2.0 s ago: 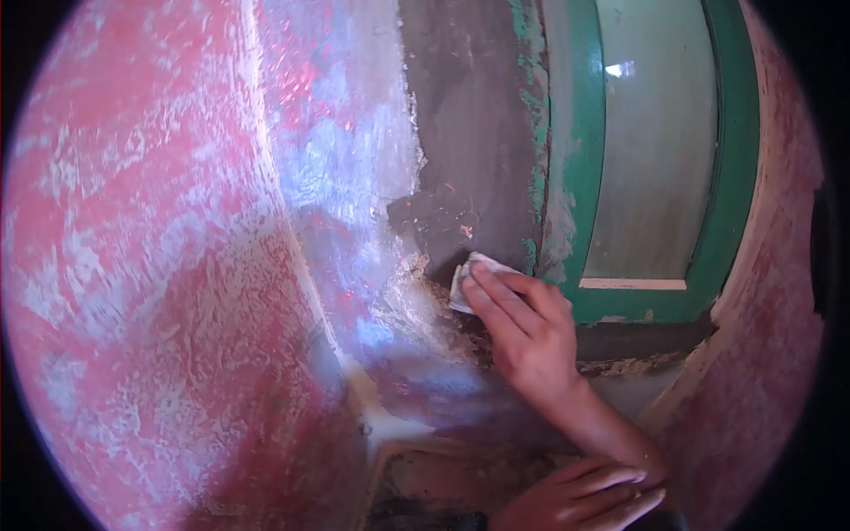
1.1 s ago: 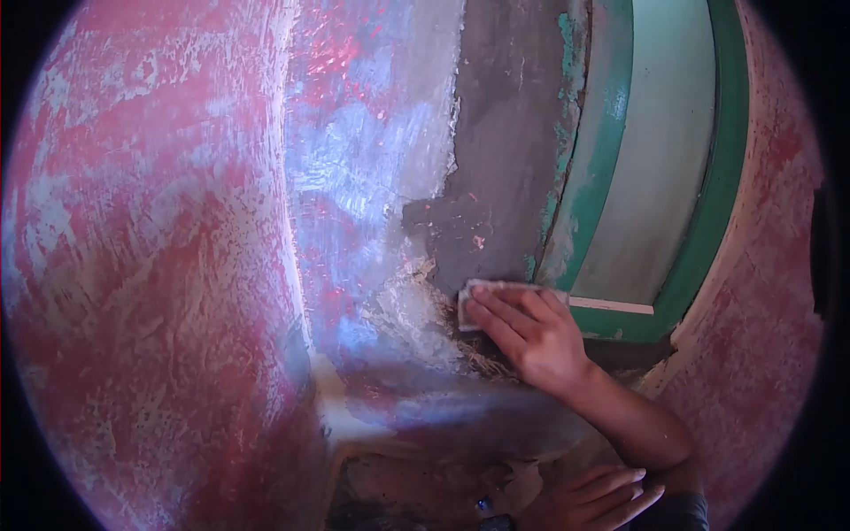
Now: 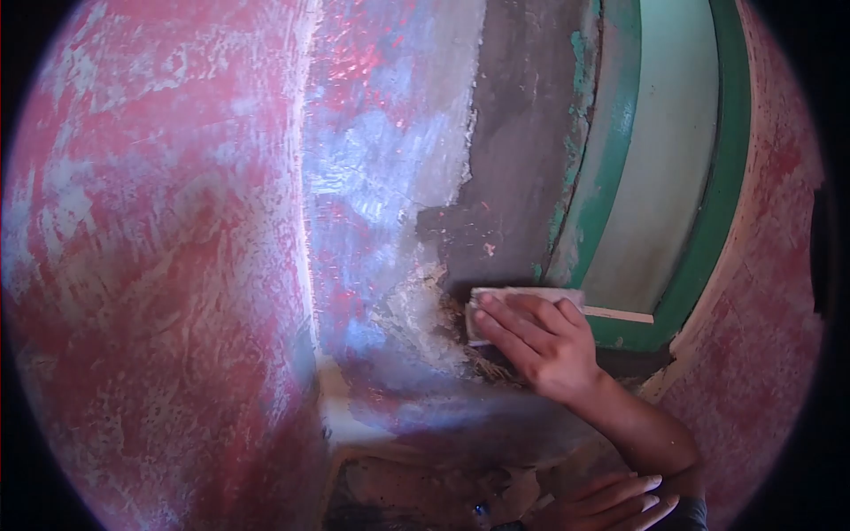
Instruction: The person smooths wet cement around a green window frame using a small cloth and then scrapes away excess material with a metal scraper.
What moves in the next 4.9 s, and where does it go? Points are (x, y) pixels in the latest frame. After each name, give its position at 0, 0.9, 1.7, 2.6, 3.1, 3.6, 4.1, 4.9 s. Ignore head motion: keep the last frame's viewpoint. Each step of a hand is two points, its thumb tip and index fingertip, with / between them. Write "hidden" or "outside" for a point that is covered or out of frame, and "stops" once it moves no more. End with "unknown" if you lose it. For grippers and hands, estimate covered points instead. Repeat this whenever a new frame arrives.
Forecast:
small folded cement-stained pad: (511, 309) (509, 306) (519, 294) (517, 323) (517, 276) (499, 306) (507, 316) (529, 294)
left hand: (644, 523)/(670, 503) (643, 505)/(666, 487) (649, 508)/(672, 485) (640, 505)/(664, 484) (642, 504)/(667, 481) (640, 508)/(664, 486) (643, 508)/(666, 490) (646, 504)/(671, 484)
right hand: (506, 342)/(487, 315) (513, 336)/(499, 301) (527, 330)/(515, 293) (524, 352)/(511, 316) (526, 312)/(511, 272) (501, 335)/(485, 299) (503, 346)/(487, 316) (534, 330)/(519, 294)

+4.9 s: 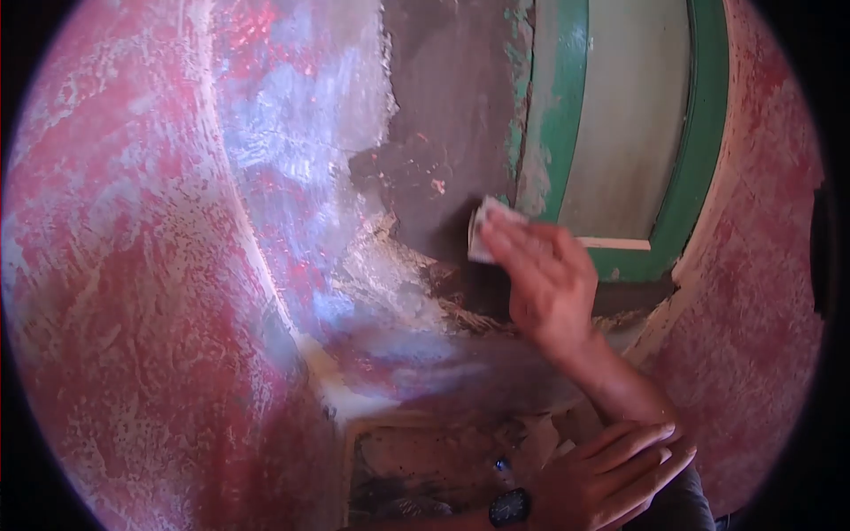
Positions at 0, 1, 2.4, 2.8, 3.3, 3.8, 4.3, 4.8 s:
small folded cement-stained pad: (497, 231) (488, 274) (515, 304) (509, 300) (514, 304) (517, 313) (534, 312) (563, 313)
left hand: (663, 471)/(690, 449) (666, 462)/(687, 439) (654, 456)/(677, 437) (665, 466)/(687, 446) (670, 491)/(687, 474) (668, 493)/(691, 476) (682, 485)/(704, 470) (684, 474)/(705, 455)
right hand: (511, 273)/(484, 233) (501, 305)/(487, 272) (513, 335)/(499, 304) (513, 335)/(497, 306) (517, 336)/(505, 302) (523, 345)/(509, 313) (541, 342)/(530, 313) (558, 342)/(556, 311)

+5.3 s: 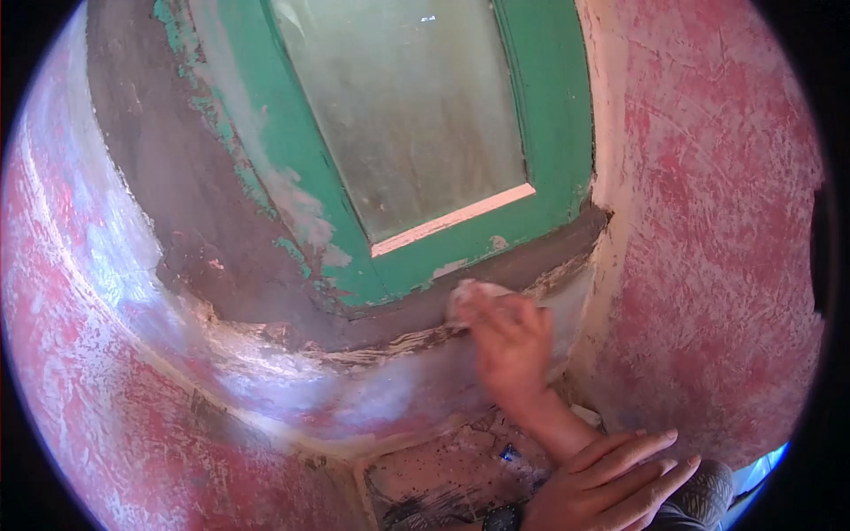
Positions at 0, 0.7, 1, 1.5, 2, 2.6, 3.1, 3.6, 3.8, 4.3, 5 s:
small folded cement-stained pad: (473, 301) (454, 318) (557, 259) (420, 365) (390, 373) (365, 401) (396, 390) (402, 367) (402, 377) (315, 393) (363, 361)
left hand: (667, 481)/(692, 458) (660, 466)/(687, 440) (650, 466)/(670, 445) (655, 466)/(670, 443) (650, 467)/(665, 444) outside/(711, 492) (566, 468)/(545, 422) (443, 391)/(398, 367) (401, 385)/(389, 364) (329, 396)/(300, 390) (376, 362)/(343, 351)
right hand: (479, 334)/(464, 306) (470, 344)/(442, 318) (567, 292)/(557, 255) (447, 385)/(426, 355) (411, 392)/(385, 373) (395, 413)/(361, 403) (381, 379)/(380, 352) (416, 396)/(402, 367) (429, 401)/(399, 373) (445, 349)/(426, 334) (499, 294)/(484, 282)

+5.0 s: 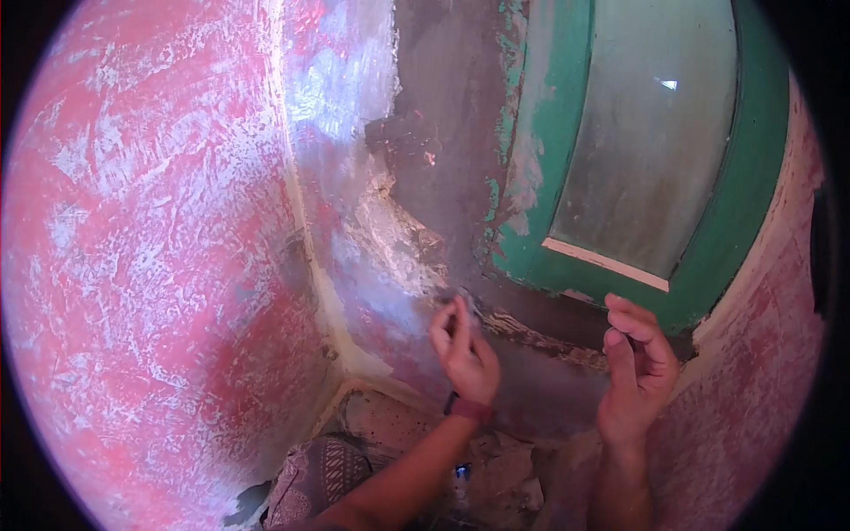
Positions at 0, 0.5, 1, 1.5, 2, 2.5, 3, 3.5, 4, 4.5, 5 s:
small folded cement-stained pad: (464, 311) (475, 317) (414, 269) (419, 251) (456, 277) (456, 280) (538, 308) (451, 223) (460, 228) (452, 243) (443, 252)
left hand: (471, 319)/(457, 292) (479, 328)/(469, 297) (435, 298)/(417, 264) (427, 267)/(414, 233) (453, 297)/(447, 266) (442, 279)/(438, 247) (494, 326)/(446, 276) (602, 492)/(628, 463) (576, 479)/(604, 439) (574, 469)/(601, 426) (577, 469)/(605, 418)
right hand: (609, 336)/(610, 319) (603, 332)/(600, 315) (608, 336)/(607, 320) (608, 332)/(608, 318) (587, 332)/(585, 318) (567, 327)/(570, 308) (541, 315)/(547, 304) (462, 256)/(453, 220) (480, 260)/(467, 215) (462, 279)/(458, 249) (458, 290)/(447, 243)

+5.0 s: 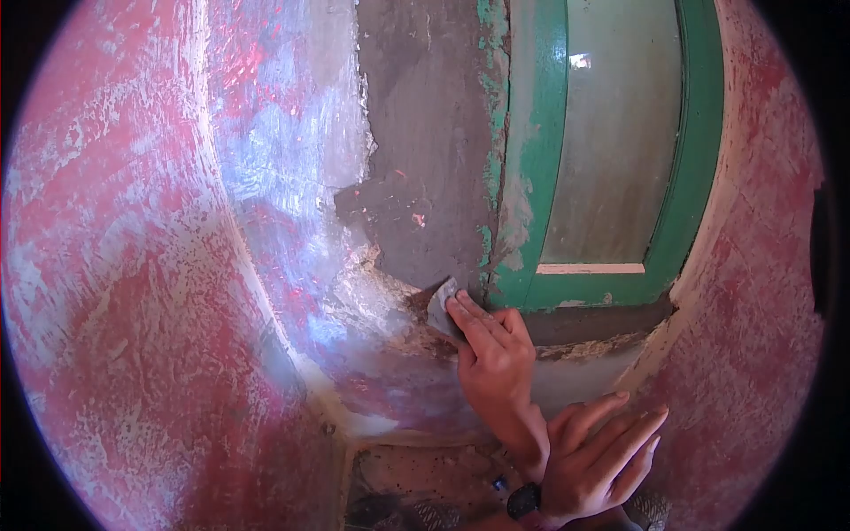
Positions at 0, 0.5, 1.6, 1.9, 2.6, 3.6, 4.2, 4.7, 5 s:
small folded cement-stained pad: (446, 309) (525, 333) (456, 292) (483, 294) (466, 333) (470, 275) (464, 289) (474, 279) (469, 289)
left hand: (650, 438)/(663, 396) (508, 350)/(487, 327) (631, 427)/(638, 388) (623, 424)/(630, 385) stops
right hand: (471, 339)/(452, 300) (523, 339)/(558, 287) (457, 332)/(448, 296) (479, 333)/(474, 297) (465, 363)/(461, 333) (476, 319)/(470, 277) (476, 324)/(462, 287) (481, 319)/(469, 276) (479, 324)/(460, 286)

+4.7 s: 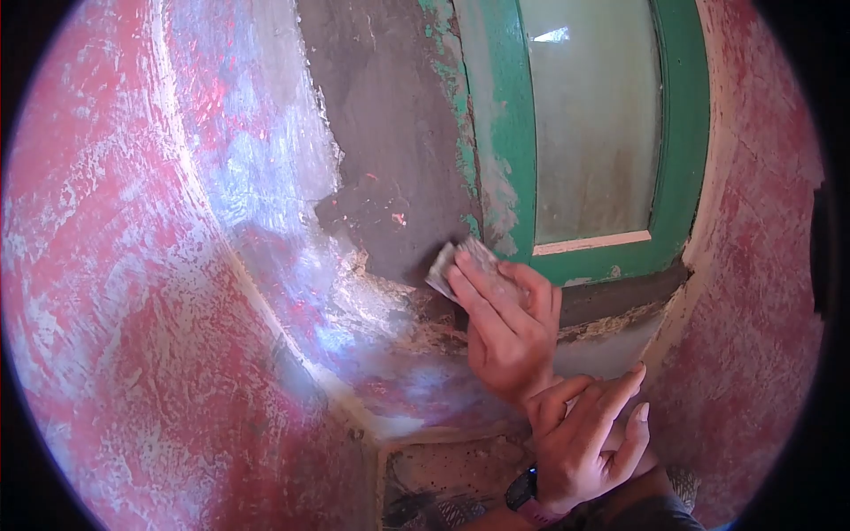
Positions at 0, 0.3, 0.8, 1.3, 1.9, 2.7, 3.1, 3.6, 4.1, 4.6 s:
small folded cement-stained pad: (462, 271) (463, 281) (460, 261) (458, 238) (485, 256) (496, 260) (466, 290) (476, 282) (473, 282) (466, 286)
left hand: (641, 403)/(641, 360) (638, 405)/(638, 361) (641, 403)/(640, 360) (645, 405)/(644, 360) (635, 406)/(634, 361) (637, 405)/(636, 360) (636, 406)/(633, 361) (648, 407)/(649, 364) (655, 410)/(657, 365) (656, 408)/(659, 366)
right hand: (477, 311)/(455, 269) (479, 315)/(453, 280) (472, 302)/(454, 261) (470, 286)/(448, 242) (489, 296)/(462, 258) (502, 300)/(480, 264) (478, 328)/(453, 292) (485, 325)/(466, 282) (477, 326)/(459, 283) (474, 327)/(463, 289)

